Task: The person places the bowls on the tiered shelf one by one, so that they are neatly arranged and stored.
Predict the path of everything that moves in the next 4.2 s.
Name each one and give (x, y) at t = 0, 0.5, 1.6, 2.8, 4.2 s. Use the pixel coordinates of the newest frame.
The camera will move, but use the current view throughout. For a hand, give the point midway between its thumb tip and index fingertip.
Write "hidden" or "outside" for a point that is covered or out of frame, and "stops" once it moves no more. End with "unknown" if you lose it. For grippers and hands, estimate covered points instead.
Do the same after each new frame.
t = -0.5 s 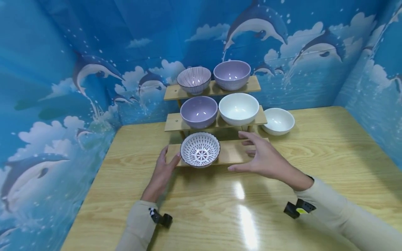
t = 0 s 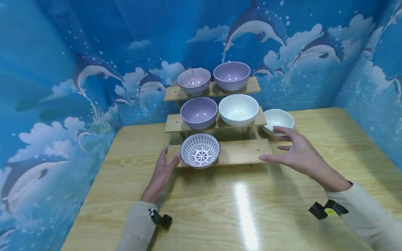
plain white bowl: (277, 121) (277, 121) (276, 120) (301, 130) (248, 146)
right hand: (266, 140) (286, 129) (276, 122) (304, 130) (250, 145)

